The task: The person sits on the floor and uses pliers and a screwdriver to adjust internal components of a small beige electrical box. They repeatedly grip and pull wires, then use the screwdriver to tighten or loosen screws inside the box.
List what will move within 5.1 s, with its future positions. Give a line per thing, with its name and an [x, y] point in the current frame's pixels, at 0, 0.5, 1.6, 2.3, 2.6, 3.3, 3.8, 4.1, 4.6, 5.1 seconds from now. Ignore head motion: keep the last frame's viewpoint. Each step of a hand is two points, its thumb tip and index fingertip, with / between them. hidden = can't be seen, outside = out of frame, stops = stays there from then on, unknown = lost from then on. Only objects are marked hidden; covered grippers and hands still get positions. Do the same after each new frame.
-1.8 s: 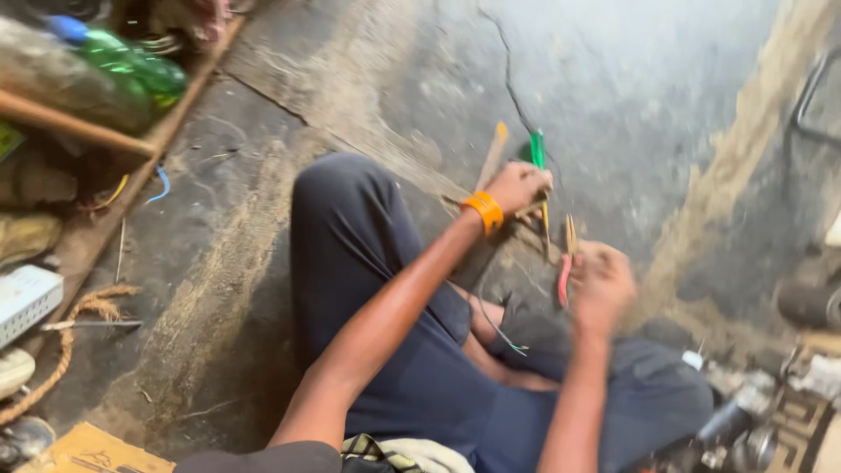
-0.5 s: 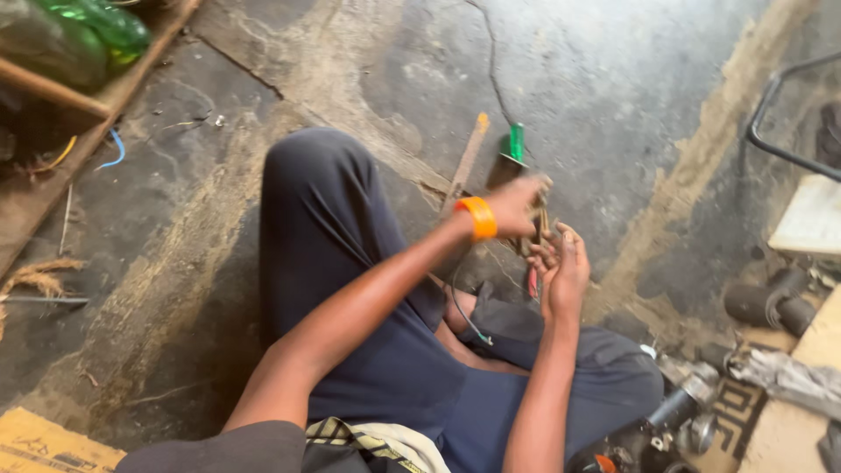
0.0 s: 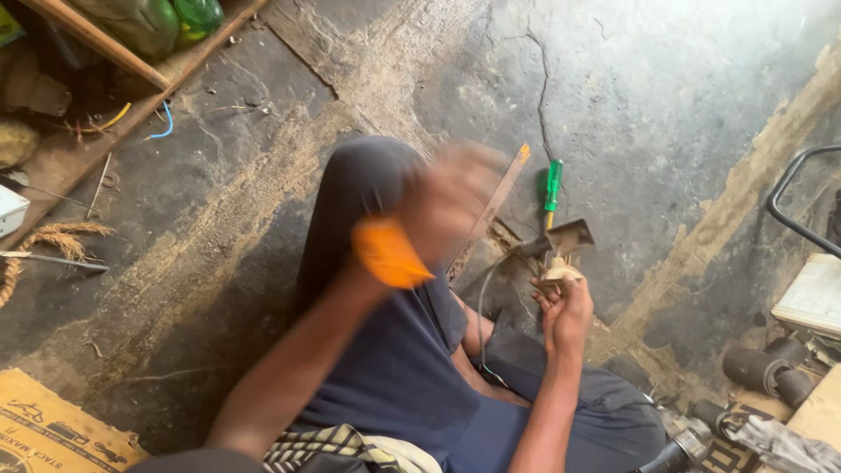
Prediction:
beige electrical box with bracket and cable: [561, 272] [565, 277] [569, 278] [552, 255] [557, 243] [563, 260] [566, 258] [567, 259] [556, 254] [553, 260]
red-handled needle-nose pliers: hidden hidden hidden hidden [565, 297] [565, 297] [565, 297] [559, 292] [600, 318] [545, 330]
left hand: [486, 197]/[484, 197] [298, 113]/[285, 96] [447, 81]/[429, 72] [539, 265]/[565, 235] [556, 258]/[567, 230] [558, 273]/[580, 251] [562, 266]/[580, 252] [557, 281]/[580, 250] [552, 264]/[569, 243] [549, 269]/[567, 255]
right hand: [572, 279]/[561, 271] [582, 279]/[568, 273] [591, 283]/[572, 272] [582, 284]/[563, 258] [591, 290]/[582, 278] [577, 283]/[568, 268] [598, 295]/[594, 286] [532, 310]/[581, 296] [583, 338]/[591, 312] [534, 371]/[530, 314]

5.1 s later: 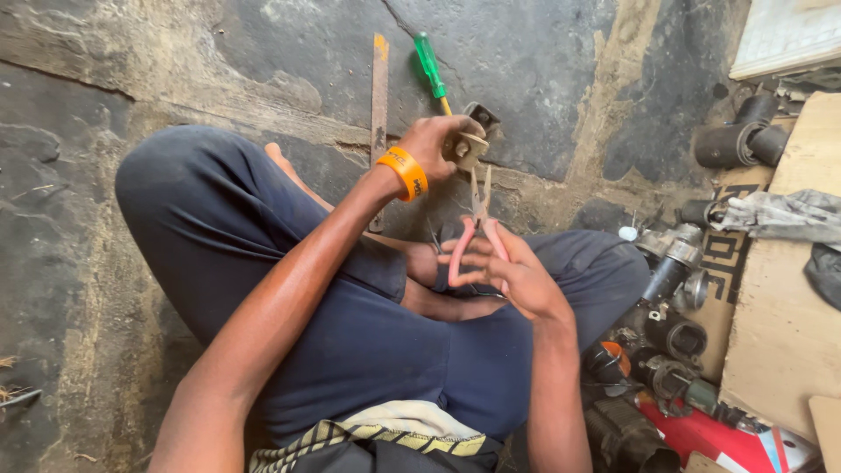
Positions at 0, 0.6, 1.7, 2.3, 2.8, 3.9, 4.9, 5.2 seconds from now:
beige electrical box with bracket and cable: [465, 147] [469, 157] [456, 167] [448, 149] [422, 139] [416, 141] [420, 127] [426, 130]
red-handled needle-nose pliers: [478, 226] [469, 215] [454, 217] [446, 202] [433, 187] [426, 184] [446, 182] [442, 191]
left hand: [466, 159]/[476, 134] [463, 165]/[483, 148] [467, 159]/[465, 176] [461, 146]/[453, 156] [447, 127]/[436, 130] [441, 128]/[432, 135] [435, 87]/[447, 101] [436, 91]/[449, 107]
right hand: [485, 271]/[462, 216] [478, 251]/[457, 208] [468, 248]/[438, 215] [457, 194]/[435, 219] [441, 173]/[425, 202] [426, 173]/[425, 201] [459, 222]/[435, 188] [455, 214]/[424, 184]

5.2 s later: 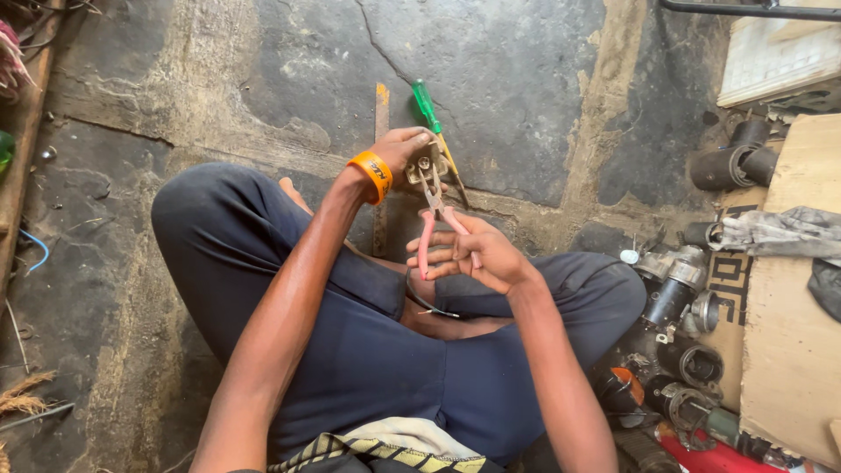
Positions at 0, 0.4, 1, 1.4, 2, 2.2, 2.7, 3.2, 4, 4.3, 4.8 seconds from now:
beige electrical box with bracket and cable: [424, 164] [423, 161] [427, 168] [427, 171] [424, 176] [425, 177] [423, 181] [424, 182] [424, 173] stops
red-handled needle-nose pliers: [436, 217] [418, 214] [410, 230] [409, 229] [424, 231] [423, 229] [427, 229] [426, 239] [440, 219] [433, 222] [441, 219]
left hand: [432, 130]/[444, 144] [434, 148]/[445, 142] [453, 135]/[435, 164] [450, 145]/[434, 169] [447, 151]/[438, 167] [450, 151]/[441, 168] [449, 153]/[439, 171] [450, 156]/[447, 176] [459, 151]/[453, 166] [450, 150]/[441, 170] [449, 145]/[443, 171]
right hand: [449, 238]/[421, 212] [445, 214]/[414, 197] [405, 219]/[400, 216] [399, 219]/[398, 218] [409, 241]/[388, 221] [410, 239]/[392, 225] [408, 241]/[397, 232] [412, 250]/[408, 235] [410, 225]/[421, 234] [402, 230]/[416, 237] [416, 222]/[427, 238]

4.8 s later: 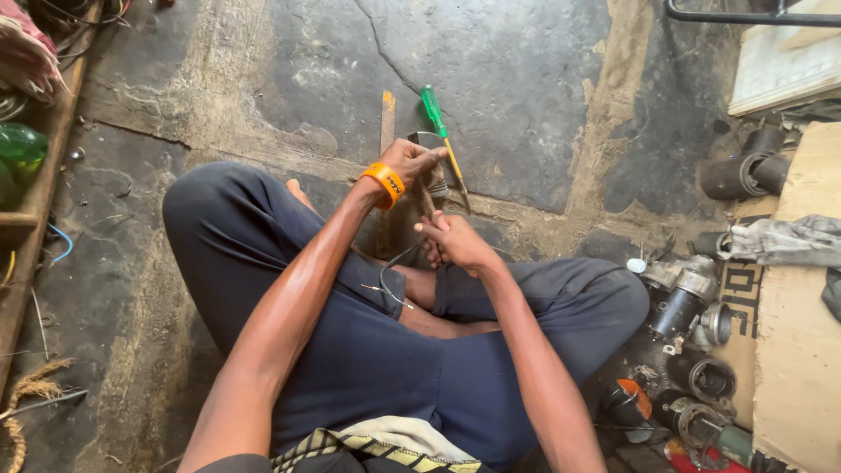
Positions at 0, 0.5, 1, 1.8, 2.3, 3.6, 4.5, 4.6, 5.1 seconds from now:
beige electrical box with bracket and cable: [420, 175] [423, 168] [419, 162] [381, 89] [354, 79] [357, 81] [415, 110] [427, 122] [467, 167]
red-handled needle-nose pliers: [432, 217] [430, 217] [461, 219] [476, 199] [475, 222] stops
rusty hacksaw blade with orange tip: [386, 145] [386, 145] [386, 145] [386, 145] hidden hidden [423, 189] [434, 203] [435, 206]
left hand: [449, 150]/[443, 175] [442, 135]/[438, 173] [430, 123]/[442, 148] [385, 75]/[396, 63] [376, 74]/[378, 65] [380, 82]/[383, 71] [426, 138]/[427, 67] [439, 160]/[443, 82] [475, 212]/[496, 134]
right hand: [417, 226]/[428, 241] [415, 225]/[423, 229] [455, 232]/[448, 240] [476, 207]/[480, 197] [373, 169]/[393, 143] [406, 239]/[398, 232] [453, 198]/[452, 189] [461, 192]/[460, 183] [501, 170]/[473, 163]

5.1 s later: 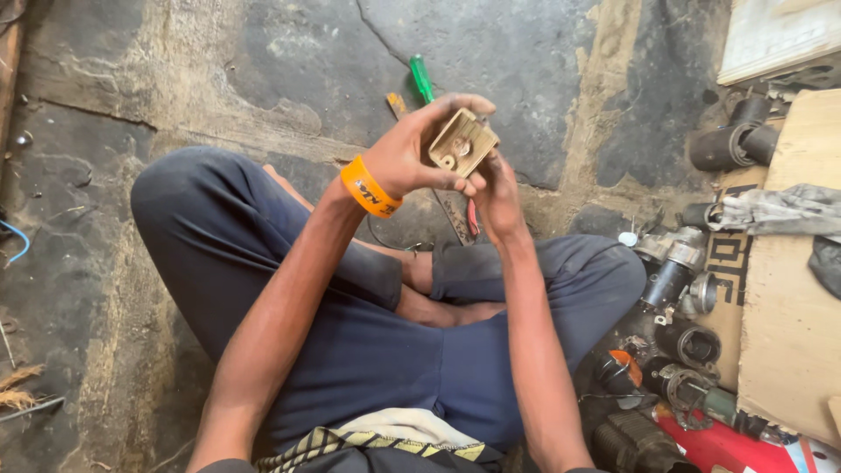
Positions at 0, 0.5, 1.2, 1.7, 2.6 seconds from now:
beige electrical box with bracket and cable: [461, 143] [464, 148] [469, 174] [457, 137] [450, 137]
red-handled needle-nose pliers: [473, 213] [473, 213] [473, 213] [473, 213] [494, 189]
left hand: [474, 191]/[495, 107] [477, 186]/[491, 114] [478, 207]/[488, 151] [469, 166]/[466, 116] [457, 160]/[455, 122]
right hand: [495, 145]/[464, 138] [493, 187]/[477, 142] [483, 194]/[472, 160] [480, 192]/[510, 170] [499, 228]/[477, 200]

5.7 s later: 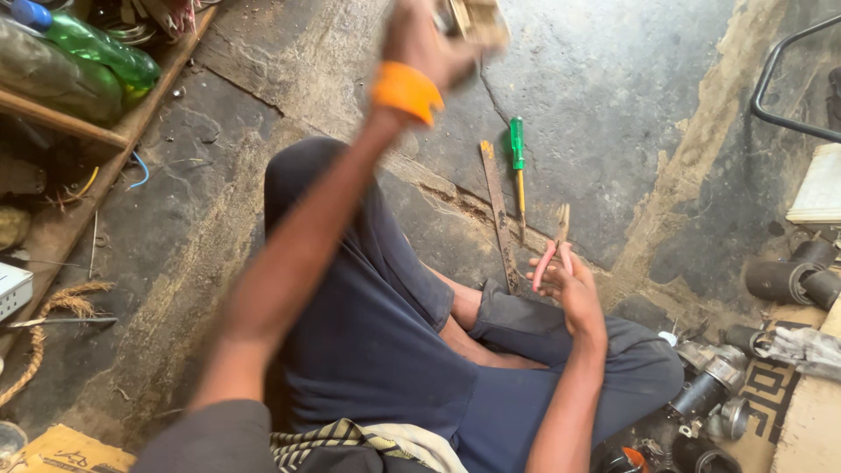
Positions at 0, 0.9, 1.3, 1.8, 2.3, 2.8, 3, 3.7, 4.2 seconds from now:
beige electrical box with bracket and cable: hidden [515, 209] [511, 216] [503, 211] [499, 216] [498, 217] [497, 216] [484, 218] [477, 214]
red-handled needle-nose pliers: [557, 250] [517, 267] [515, 269] [500, 258] [487, 262] [484, 260] [483, 259] [471, 260] [466, 257]
right hand: [553, 268]/[546, 247] [532, 290]/[510, 266] [531, 290]/[507, 265] [513, 280]/[491, 254] [485, 269]/[470, 263] [474, 273]/[470, 270] [470, 275]/[468, 270] [455, 280]/[457, 268] [477, 249]/[450, 265]

